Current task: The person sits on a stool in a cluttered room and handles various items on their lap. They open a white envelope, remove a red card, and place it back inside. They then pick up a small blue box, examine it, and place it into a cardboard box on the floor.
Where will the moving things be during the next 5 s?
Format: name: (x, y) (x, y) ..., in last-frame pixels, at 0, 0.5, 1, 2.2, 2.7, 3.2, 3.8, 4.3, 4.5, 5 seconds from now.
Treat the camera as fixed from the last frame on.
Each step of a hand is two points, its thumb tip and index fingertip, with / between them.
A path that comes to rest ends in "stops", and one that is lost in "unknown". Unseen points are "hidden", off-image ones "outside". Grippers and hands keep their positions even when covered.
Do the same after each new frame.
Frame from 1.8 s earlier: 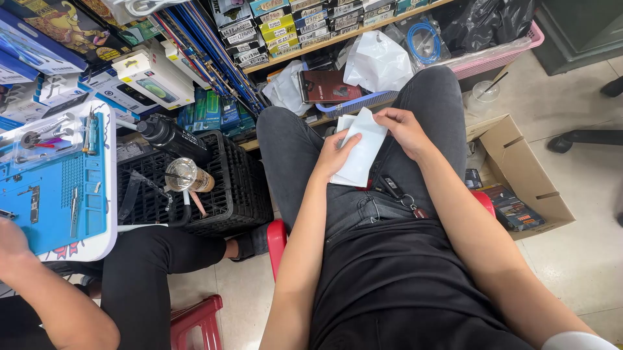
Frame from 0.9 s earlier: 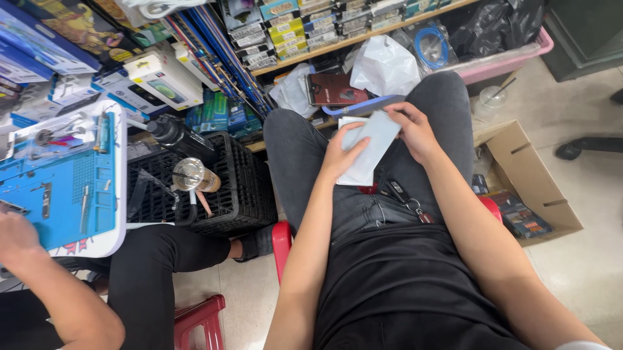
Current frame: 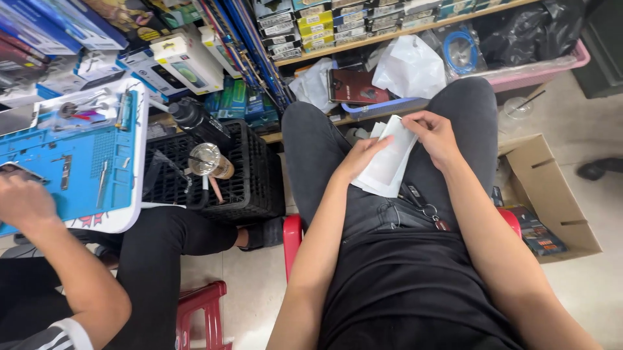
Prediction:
red and black screen protector card: hidden (406, 118) (438, 95) (399, 108) (408, 112) (401, 110) (397, 107) (395, 106) (405, 110) (411, 113)
left hand: (389, 141)/(392, 148) (396, 141)/(396, 150) (392, 139)/(389, 148) (380, 128)/(381, 139) (383, 133)/(383, 143) (382, 129)/(382, 140) (377, 126)/(378, 138) (377, 126)/(377, 138) (385, 128)/(384, 141) (393, 131)/(395, 140)
right hand: (402, 122)/(403, 121) (412, 113)/(408, 114) (451, 97)/(440, 97) (402, 117)/(394, 104) (382, 145)/(373, 125) (390, 131)/(390, 103) (398, 120)/(399, 95) (407, 116)/(401, 102) (422, 107)/(448, 82) (410, 112)/(407, 110)

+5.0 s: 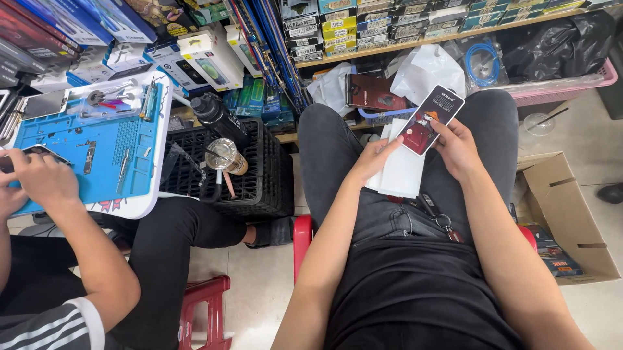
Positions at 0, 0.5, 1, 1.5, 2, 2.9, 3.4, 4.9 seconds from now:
stack of white sleeves: (384, 163) (382, 155) (381, 160) (381, 158) (382, 159) (380, 150) (395, 158) (394, 166)
white translucent sleeve: (403, 163) (397, 165) (400, 168) (398, 167) (400, 169) (410, 149) (578, 180) hidden
red and black screen protector card: (430, 121) (445, 109) (438, 108) (434, 113) (424, 122) (411, 148) hidden hidden
left hand: (410, 138)/(411, 147) (398, 136)/(395, 137) (402, 135)/(402, 138) (404, 137)/(405, 140) (402, 139)/(408, 144) (386, 129)/(395, 135) (395, 142)/(402, 139) (409, 145)/(408, 133)
right hand: (429, 119)/(426, 117) (447, 113)/(443, 112) (439, 117)/(436, 110) (436, 120)/(432, 115) (429, 131)/(451, 95) (434, 126)/(436, 121) (600, 198)/(606, 190) (414, 132)/(414, 125)

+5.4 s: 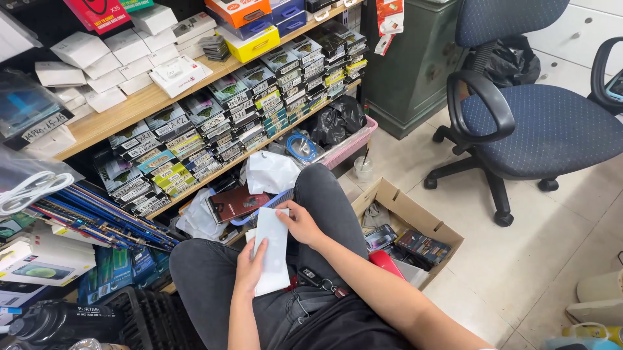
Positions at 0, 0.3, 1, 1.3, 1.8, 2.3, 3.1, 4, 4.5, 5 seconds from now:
stack of white sleeves: (259, 261) (258, 257) (258, 258) (257, 258) (266, 266) (262, 267) (268, 274) stops
white translucent sleeve: (273, 250) (272, 250) (272, 247) (271, 244) (274, 230) (272, 234) (275, 244) (276, 241) (276, 239) (273, 235)
red and black screen protector card: hidden hidden hidden hidden hidden hidden (276, 242) (276, 239) (277, 234) (282, 211)
left hand: (265, 240)/(267, 234) (264, 240)/(269, 237) (267, 240)/(272, 235) (266, 239)/(269, 235) (258, 237)/(258, 235) (257, 239)/(261, 232) (272, 242)/(277, 247) (274, 241)/(277, 242) stops
right hand: (278, 211)/(275, 213) (278, 211)/(278, 209) (277, 211)/(278, 216) (279, 207)/(279, 214) (290, 197)/(285, 205) (280, 210)/(278, 207) (278, 206)/(278, 216) (276, 209)/(277, 217) (276, 208)/(275, 212) (286, 195)/(281, 200)

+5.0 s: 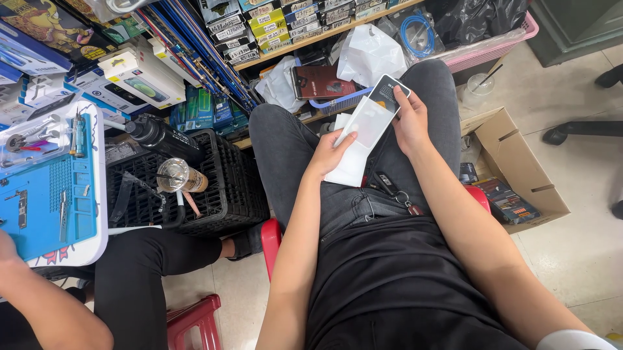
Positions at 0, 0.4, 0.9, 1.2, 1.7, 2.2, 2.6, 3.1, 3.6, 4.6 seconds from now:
stack of white sleeves: (345, 165) (344, 164) (344, 161) (344, 161) (340, 153) (343, 159) (342, 159) (343, 158) (341, 154) (338, 152)
white translucent sleeve: (362, 127) (359, 125) (351, 142) (347, 144) (343, 141) (347, 145) (346, 147) (346, 146) (344, 143) (341, 140)
red and black screen protector card: (382, 104) (397, 82) (375, 101) (369, 105) (356, 94) (371, 105) (369, 101) (369, 106) (361, 98) (350, 94)
left hand: (361, 135)/(361, 135) (355, 128)/(357, 129) (359, 126)/(360, 134) (348, 129)/(354, 127) (341, 120)/(345, 128) (353, 126)/(355, 132) (349, 126)/(353, 131) (350, 126)/(353, 132) (345, 123)/(350, 129) (337, 118)/(342, 126)
right hand: (394, 86)/(385, 90) (409, 82)/(403, 81) (385, 93)/(380, 93) (379, 98)/(403, 70) (350, 127)/(337, 119) (374, 99)/(384, 72) (347, 137)/(336, 121) (371, 102)/(384, 71) (351, 127)/(341, 118) (357, 119)/(347, 119)

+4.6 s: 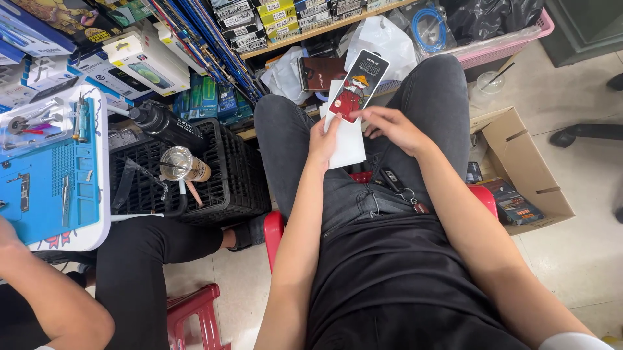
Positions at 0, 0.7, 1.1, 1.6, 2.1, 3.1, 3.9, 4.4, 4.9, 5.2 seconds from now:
stack of white sleeves: (344, 146) (348, 153) (350, 153) (347, 152) (344, 147) (344, 154) (342, 144) (342, 142) (343, 115) (344, 136)
white translucent sleeve: (347, 134) (353, 141) (353, 140) (350, 138) (348, 135) (356, 150) (355, 145) (357, 149) (354, 143) (433, 82)
red and black screen protector card: (358, 87) (377, 95) (378, 100) (374, 95) (365, 90) (366, 107) (383, 87) (374, 105) (354, 144) hidden
left hand: (343, 111)/(348, 119) (356, 118)/(358, 127) (360, 119)/(362, 127) (356, 118)/(358, 125) (348, 114)/(352, 121) (348, 111)/(356, 117) (355, 116)/(359, 120) (354, 118)/(357, 122) (349, 112)/(353, 116) (338, 117)/(352, 116)
right hand: (364, 113)/(353, 113) (352, 132)/(343, 113) (382, 93)/(394, 67) (360, 114)/(352, 100) (354, 129)/(346, 113) (372, 106)/(369, 100) (388, 90)/(384, 84) (380, 105)/(389, 75) (365, 120)/(363, 111) (465, 72)/(472, 62)

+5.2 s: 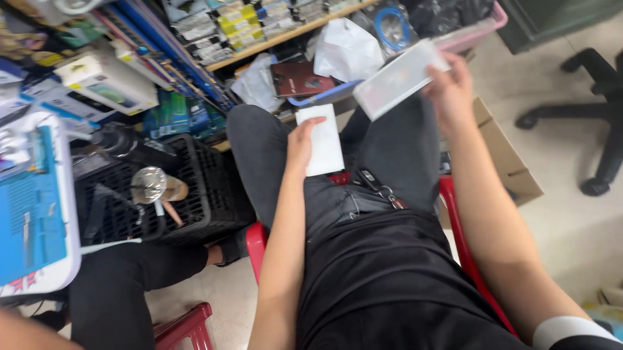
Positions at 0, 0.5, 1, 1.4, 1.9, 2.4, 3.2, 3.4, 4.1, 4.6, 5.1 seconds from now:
stack of white sleeves: (320, 141) (326, 141) (331, 143) (330, 146) (332, 148) (330, 145) (326, 145) (326, 156) (330, 161) (329, 152) (328, 152)
white translucent sleeve: (401, 80) (474, 171) hidden hidden hidden hidden hidden hidden hidden hidden hidden
white translucent sleeve: hidden hidden hidden hidden (336, 144) (342, 143) (339, 139) (343, 131) (343, 140) stops
left hand: (312, 123)/(326, 120) (319, 123)/(333, 120) (324, 125)/(337, 122) (326, 130)/(333, 119) (340, 130)/(339, 118) (339, 127)/(342, 126) (342, 123)/(336, 120) (339, 127)/(331, 113) (345, 131)/(348, 133) stops
right hand: (430, 68)/(435, 58) (491, 174)/(507, 160) (457, 195)/(460, 202) (451, 108)/(456, 101) (347, 113)/(345, 106) (358, 98)/(353, 106) (353, 104)/(350, 104) (362, 97)/(359, 96) (350, 108)/(350, 107) (354, 101)/(351, 103) (369, 86)/(364, 89)

